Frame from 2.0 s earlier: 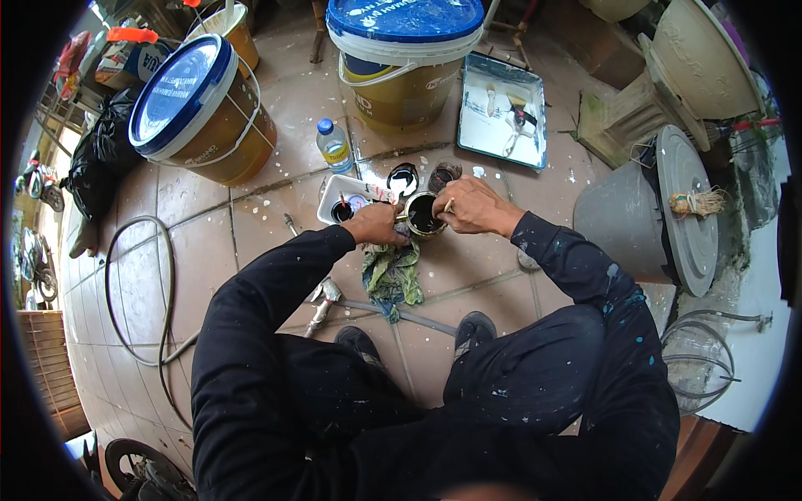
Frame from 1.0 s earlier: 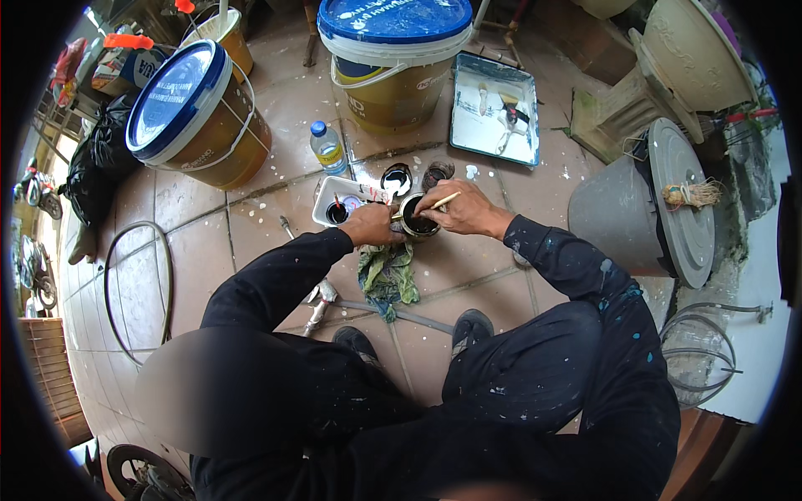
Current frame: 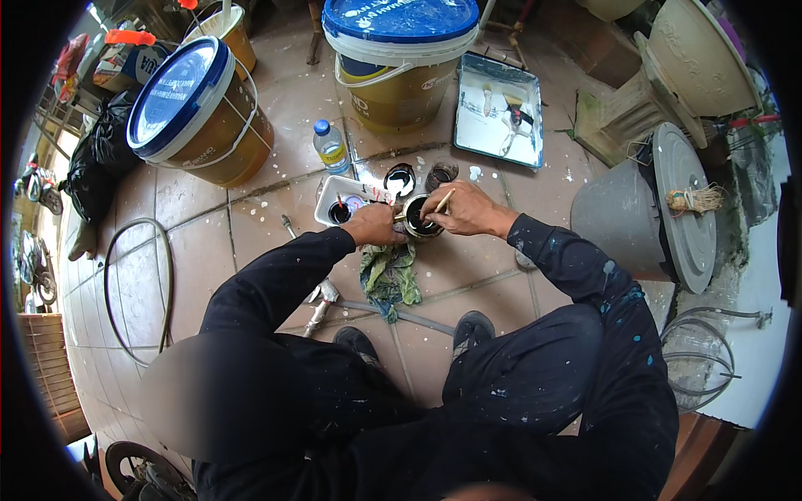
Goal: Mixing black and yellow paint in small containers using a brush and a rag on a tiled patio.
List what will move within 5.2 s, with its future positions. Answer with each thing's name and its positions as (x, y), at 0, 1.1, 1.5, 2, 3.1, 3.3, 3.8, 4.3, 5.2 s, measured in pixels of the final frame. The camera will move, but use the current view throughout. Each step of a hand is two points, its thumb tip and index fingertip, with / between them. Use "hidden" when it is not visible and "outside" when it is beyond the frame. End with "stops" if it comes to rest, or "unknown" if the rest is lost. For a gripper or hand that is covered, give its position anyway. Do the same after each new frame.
long wooden stirring stick: (440, 205) (444, 203) (444, 208) (460, 196) stops
green paint-stained rag: (390, 273) (390, 273) (390, 273) (391, 261) (418, 276) (442, 280) (439, 255) (435, 262) (467, 268)
paintbrush with black and yellow handle: hidden hidden (389, 218) (354, 230) (467, 260) (486, 295) (454, 307) (401, 327) hidden
left hand: (403, 241)/(397, 213) (404, 241)/(396, 214) (402, 240)/(389, 211) (399, 236)/(389, 230) (426, 252)/(425, 265) (446, 275)/(446, 269) (448, 300)/(432, 291) (414, 314)/(408, 291) (413, 248)/(400, 197)
right hand: (434, 215)/(430, 213) (436, 214)/(433, 209) (437, 220)/(434, 216) (454, 216)/(479, 210) (457, 272)/(454, 256) (446, 295)/(432, 266) (453, 256)/(440, 265) (450, 257)/(436, 261) (438, 255)/(454, 207)

